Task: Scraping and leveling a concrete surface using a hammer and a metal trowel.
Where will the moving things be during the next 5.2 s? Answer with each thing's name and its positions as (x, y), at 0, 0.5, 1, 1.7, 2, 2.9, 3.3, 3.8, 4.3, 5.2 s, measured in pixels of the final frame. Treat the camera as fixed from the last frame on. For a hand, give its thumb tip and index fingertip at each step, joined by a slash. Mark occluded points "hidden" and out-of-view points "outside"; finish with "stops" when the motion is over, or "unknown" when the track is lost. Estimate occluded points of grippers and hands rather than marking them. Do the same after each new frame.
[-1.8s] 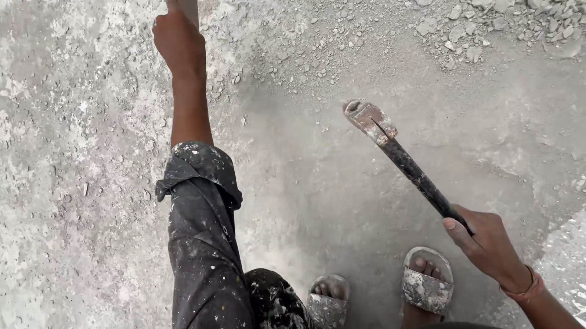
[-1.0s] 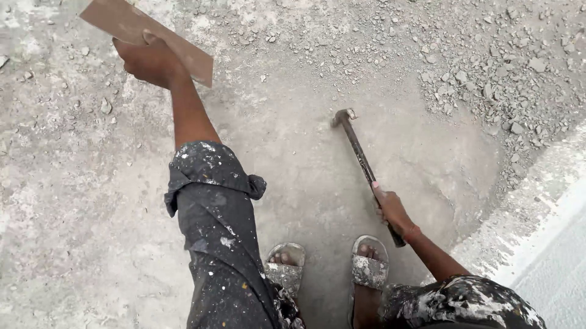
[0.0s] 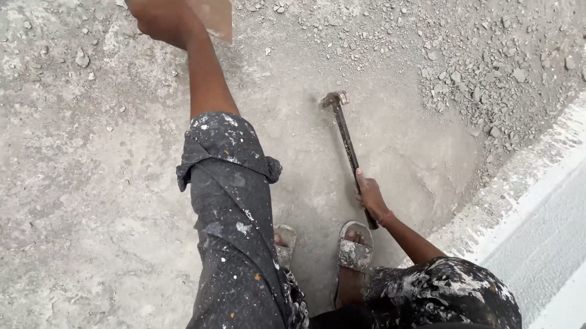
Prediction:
claw hammer with black handle: (351, 154) (352, 155) (363, 132) (414, 97) (474, 152) (510, 142) (470, 95) (377, 123) (394, 114) (374, 171)
flat rectangular metal trowel: (206, 11) (198, 12) (202, 14) (209, 16) (221, 23) (214, 25) (214, 16) (202, 7) (216, 9) outside
left hand: outside outside/(132, 2) unknown
right hand: (359, 166)/(358, 190) (365, 170)/(360, 193) (381, 155)/(370, 173) (430, 141)/(415, 169) (422, 182)/(396, 187) (447, 166)/(420, 174) (445, 150)/(425, 172) (403, 158)/(401, 182) (416, 149)/(409, 175) (399, 184)/(393, 205)

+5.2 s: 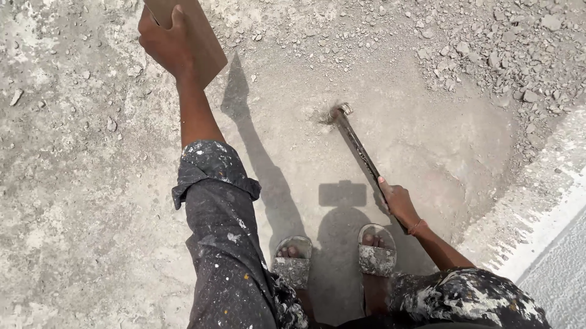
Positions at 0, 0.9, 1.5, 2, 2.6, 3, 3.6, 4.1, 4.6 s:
claw hammer with black handle: (366, 163) (360, 161) (350, 153) (358, 157) (358, 142) (370, 113) (271, 186) (300, 135) (270, 91)
flat rectangular metal trowel: (192, 32) (212, 35) (212, 45) (187, 73) (311, 249) (336, 240) (328, 237) (324, 225) (334, 263)
left hand: (177, 4)/outside (185, 4)/(170, 13) (160, 27)/(156, 36) (167, 55)/(146, 51) (315, 249)/(314, 234) (357, 221)/(351, 191) (269, 197)/(270, 219) (293, 155)/(288, 180) (274, 143)/(277, 170)
right hand: (392, 171)/(394, 193) (386, 181)/(393, 195) (375, 158)/(384, 176) (382, 165)/(395, 173) (383, 156)/(389, 170) (400, 153)/(386, 179) (341, 247)/(339, 213) (339, 231)/(339, 219) (340, 261)/(345, 249)

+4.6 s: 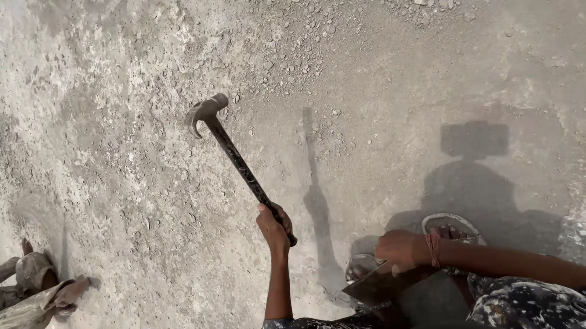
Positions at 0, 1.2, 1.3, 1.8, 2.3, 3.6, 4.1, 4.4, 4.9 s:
claw hammer with black handle: (242, 167) (296, 188) (265, 172) (229, 197) (251, 179) (248, 150) (158, 195) (254, 176) (272, 159)
flat rectangular metal trowel: (389, 281) (394, 265) (400, 265) (397, 261) (399, 263) (403, 261) (399, 261) (395, 251) (397, 243)
left hand: (266, 206)/(285, 222) (292, 207)/(304, 228) (272, 211)/(290, 225) (263, 226)/(288, 232) (288, 210)/(308, 218) (269, 190)/(289, 198) (240, 198)/(264, 203) (260, 210)/(275, 226) (279, 199)/(296, 215)
right hand: (396, 277)/(397, 262) (406, 255)/(402, 242) (409, 260)/(404, 246) (406, 255)/(397, 243) (405, 255)/(398, 245) (407, 251)/(401, 241) (410, 252)/(405, 244) (404, 248)/(401, 240) (411, 246)/(407, 236)

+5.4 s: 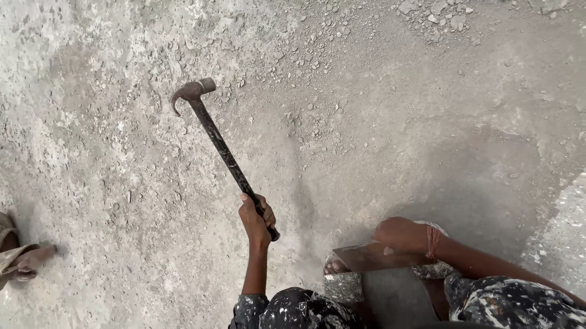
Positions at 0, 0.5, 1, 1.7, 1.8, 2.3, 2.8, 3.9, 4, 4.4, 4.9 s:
claw hammer with black handle: (227, 157) (204, 176) (221, 211) (279, 191) (249, 180) (225, 168) (228, 145) (307, 156) (311, 160) (314, 166) (322, 172)
flat rectangular metal trowel: (377, 257) (384, 259) (384, 251) (379, 252) (378, 244) (378, 255) (385, 258) (387, 251) (385, 249) (388, 241) (380, 242)
left hand: (246, 198)/(266, 210) (241, 211)/(265, 213) (263, 229)/(284, 231) (271, 220)/(283, 238) (254, 221)/(270, 235) (246, 207)/(267, 215) (253, 182)/(272, 193) (300, 188)/(304, 201) (301, 187)/(301, 206) (301, 194)/(301, 204) (306, 200)/(302, 208)
right hand: (390, 258)/(385, 246) (391, 250)/(387, 239) (390, 247)/(389, 233) (389, 249)/(383, 234) (386, 248)/(380, 234) (389, 253)/(376, 237) (391, 252)/(379, 237) (395, 247)/(383, 231) (396, 246)/(384, 230) (398, 241)/(387, 225) (393, 244)/(381, 228)

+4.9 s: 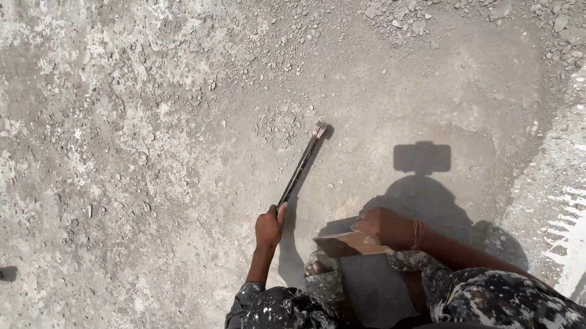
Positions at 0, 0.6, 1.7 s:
claw hammer with black handle: (296, 176) (279, 167) (181, 213)
flat rectangular metal trowel: (355, 244) (360, 244) (282, 104)
left hand: (281, 205)/(277, 214) (271, 198)/(265, 209) (208, 239)/(230, 245)
right hand: (368, 244)/(356, 230) (370, 245)/(358, 227) (292, 105)/(292, 99)

